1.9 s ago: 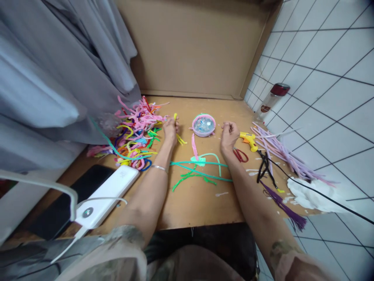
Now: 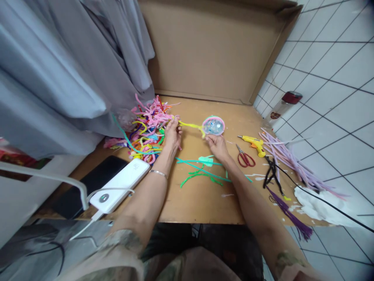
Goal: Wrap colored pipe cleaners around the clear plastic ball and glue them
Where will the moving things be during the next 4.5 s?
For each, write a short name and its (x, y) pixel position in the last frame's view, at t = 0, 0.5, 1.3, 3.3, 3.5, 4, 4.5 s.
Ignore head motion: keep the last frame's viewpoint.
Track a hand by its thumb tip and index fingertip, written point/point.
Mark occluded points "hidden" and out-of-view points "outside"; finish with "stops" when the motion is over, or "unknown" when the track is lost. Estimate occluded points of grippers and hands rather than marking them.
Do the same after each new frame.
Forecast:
yellow pipe cleaner: (192, 126) (189, 122) (191, 129) hidden (202, 118) (197, 121) (197, 123)
yellow pipe cleaner: (192, 126) (190, 124) (191, 130) (177, 173) (177, 173) (177, 173) (180, 164)
left hand: (180, 115)/(178, 120) (173, 113)/(173, 119) (178, 114)/(179, 120) (193, 263)/(201, 232) (199, 251)/(204, 241) outside/(209, 274) (179, 165)/(177, 165)

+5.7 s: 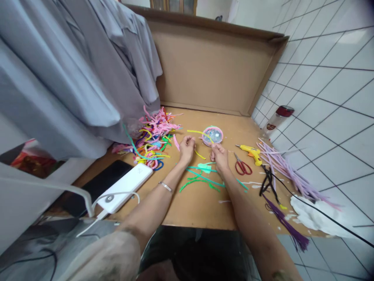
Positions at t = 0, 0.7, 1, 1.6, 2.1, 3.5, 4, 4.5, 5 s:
yellow pipe cleaner: (202, 133) (193, 141) (195, 142) (199, 144) (205, 143) (208, 142) (211, 138) (203, 140) (200, 147)
left hand: (196, 135)/(194, 139) (188, 136)/(188, 137) (199, 141)/(198, 141) (201, 140)/(199, 143) (208, 142)/(207, 148) (205, 141)/(203, 146) (206, 139)/(206, 145) (204, 139)/(204, 140) (208, 142)/(209, 143)
right hand: (212, 142)/(206, 145) (204, 147)/(201, 139) (202, 148)/(196, 148) (202, 149)/(198, 152) (205, 145)/(205, 152) (215, 143)/(217, 142) (218, 140)/(221, 141) (206, 148)/(210, 147) (197, 153)/(202, 156)

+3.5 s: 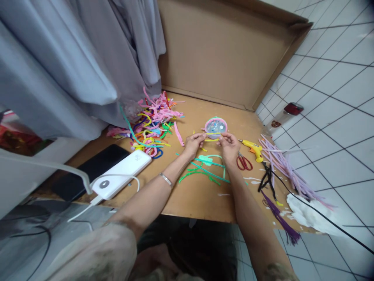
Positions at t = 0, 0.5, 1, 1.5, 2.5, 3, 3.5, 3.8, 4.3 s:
yellow pipe cleaner: (212, 134) (215, 130) (207, 132) (203, 138) (205, 137) (206, 143) (205, 139) stops
left hand: (208, 133)/(206, 137) (210, 131)/(209, 137) (208, 130)/(208, 132) (213, 133)/(213, 136) (216, 139)/(209, 145) (211, 144)/(207, 148) (215, 141)/(211, 145) (214, 138)/(208, 144) (214, 139)/(207, 144)
right hand: (219, 136)/(221, 135) (223, 133)/(225, 135) (209, 140)/(213, 139) (200, 145)/(204, 148) (213, 137)/(213, 140) (213, 144)/(209, 145) (212, 139)/(214, 141) (212, 137)/(212, 138) (212, 139)/(211, 140)

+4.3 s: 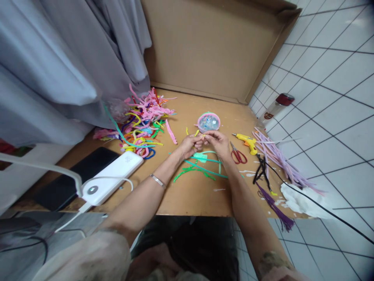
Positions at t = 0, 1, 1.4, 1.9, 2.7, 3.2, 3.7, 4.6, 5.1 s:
yellow pipe cleaner: (197, 133) (195, 133) (200, 138) (193, 133) (186, 133) (189, 134) (189, 135) (188, 133) (189, 131)
red-handled scissors: (237, 155) (237, 155) (237, 155) (234, 152) (197, 138) (201, 140) (201, 139) (208, 135) (201, 141)
left hand: (208, 135)/(200, 141) (208, 133)/(203, 140) (208, 138)/(203, 145) (206, 131)/(202, 136) (200, 128)/(196, 132) (202, 130)/(198, 134) (204, 130)/(199, 134) (200, 128)/(199, 131) (195, 128)/(195, 131)
right hand: (204, 135)/(204, 135) (207, 131)/(205, 137) (210, 136)/(208, 139) (233, 151)/(234, 150) (197, 142)/(200, 133) (199, 141)/(201, 133) (200, 141)/(201, 132) (207, 138)/(208, 129) (202, 140)/(205, 132)

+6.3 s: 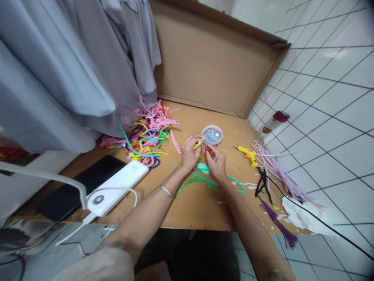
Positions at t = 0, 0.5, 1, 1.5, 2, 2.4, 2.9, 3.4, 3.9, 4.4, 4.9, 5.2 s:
yellow pipe cleaner: (198, 145) (197, 147) (203, 151) (211, 155) (211, 158) (210, 158) (214, 161) stops
yellow pipe cleaner: (196, 148) (194, 151) (198, 152) (199, 151) (199, 152) (198, 153) (196, 153) (208, 159) stops
red-handled scissors: (209, 150) (232, 154) (239, 164) stops
left hand: (201, 142)/(202, 145) (202, 139)/(199, 142) (211, 147)/(206, 149) (212, 147)/(209, 148) (214, 149)/(210, 151) (213, 151)/(210, 151) (200, 153)/(200, 152) (210, 148)/(209, 152) (217, 150)/(211, 154) stops
right hand: (205, 151)/(204, 145) (229, 154)/(231, 155) (218, 149)/(215, 151) (218, 147)/(217, 149) (215, 146)/(214, 149) (210, 149)/(211, 152) (220, 144)/(222, 148) (213, 147)/(215, 151) (212, 148)/(213, 148) (211, 151)/(211, 147) (212, 151)/(214, 151) (213, 149)/(215, 152)

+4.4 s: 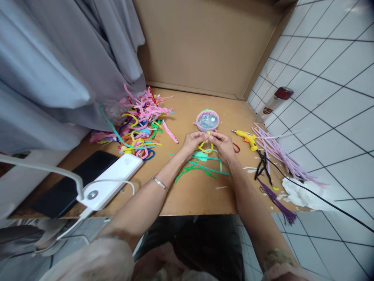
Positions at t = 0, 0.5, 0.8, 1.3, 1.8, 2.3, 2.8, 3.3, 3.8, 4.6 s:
yellow pipe cleaner: (211, 147) (209, 146) (209, 146) (224, 138) (222, 141) (220, 139) (210, 137) (208, 135) (214, 139) (210, 136)
yellow pipe cleaner: (202, 146) (202, 146) (203, 146) (221, 138) (219, 142) (217, 137) (207, 135) (205, 134) (211, 140) (203, 129)
left hand: (211, 135)/(205, 141) (213, 133)/(204, 142) (213, 134)/(205, 141) (219, 148)/(214, 154) (214, 142)/(209, 152) (219, 146)/(217, 142) (207, 130)/(205, 135) (200, 127)/(202, 131) (202, 130)/(203, 133) (202, 133)/(203, 134)
right hand: (206, 137)/(207, 133) (208, 137)/(210, 137) (208, 135)/(212, 138) (229, 124)/(232, 130) (235, 127)/(240, 134) (234, 131)/(240, 137) (223, 132)/(228, 137) (222, 130)/(227, 137) (221, 131)/(225, 133) (215, 131)/(220, 133)

